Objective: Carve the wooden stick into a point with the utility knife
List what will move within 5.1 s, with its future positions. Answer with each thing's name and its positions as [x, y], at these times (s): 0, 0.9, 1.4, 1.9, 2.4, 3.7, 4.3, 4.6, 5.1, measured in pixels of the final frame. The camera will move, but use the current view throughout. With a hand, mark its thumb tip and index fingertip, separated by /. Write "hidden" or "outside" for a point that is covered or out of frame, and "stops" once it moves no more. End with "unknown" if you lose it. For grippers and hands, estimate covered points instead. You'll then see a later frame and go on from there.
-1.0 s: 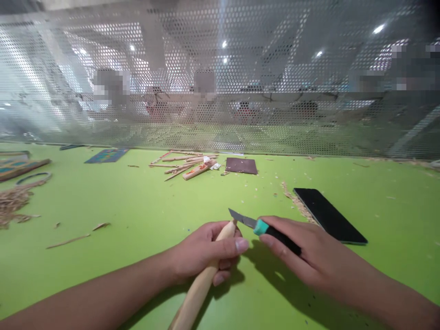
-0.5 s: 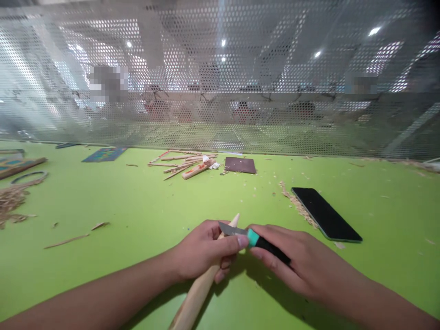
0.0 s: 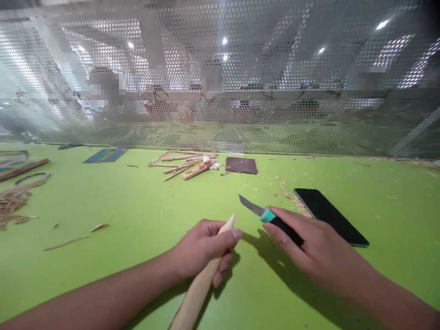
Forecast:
black and teal utility knife: [277, 222] [262, 239] [267, 234] [264, 241] [272, 230] [284, 255] [284, 244] [285, 257] [279, 237]
left hand: [249, 231]/[230, 253] [252, 235]/[236, 260] [256, 241]/[235, 257] [250, 232]/[236, 261] [244, 225]/[238, 253] [226, 207]/[248, 252] [227, 208]/[250, 252] [227, 208]/[251, 253] [232, 215]/[249, 257]
right hand: [267, 227]/[259, 223] [256, 240]/[247, 232] [261, 238]/[251, 226] [255, 247]/[247, 237] [264, 234]/[255, 225] [258, 222]/[259, 253] [261, 215]/[254, 236] [258, 223]/[256, 255] [262, 210]/[255, 230]

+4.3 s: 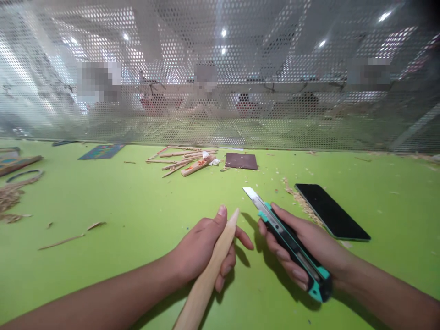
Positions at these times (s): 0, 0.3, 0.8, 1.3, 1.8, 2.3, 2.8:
pale pointed wooden stick: [208, 276] [209, 276] [210, 276] [205, 279] [205, 286] outside outside
black and teal utility knife: [287, 240] [288, 253] [282, 233] [281, 234] [278, 250] [298, 283] [271, 296]
left hand: [228, 204]/[252, 249] [228, 204]/[253, 250] [234, 211]/[251, 253] [237, 228]/[246, 251] [226, 214]/[240, 237] [235, 313]/[262, 312] [240, 304]/[255, 316]
right hand: [263, 211]/[255, 232] [259, 219]/[258, 252] [264, 206]/[257, 226] [264, 208]/[256, 228] [261, 255]/[264, 259] [297, 291]/[289, 270] [268, 313]/[262, 280]

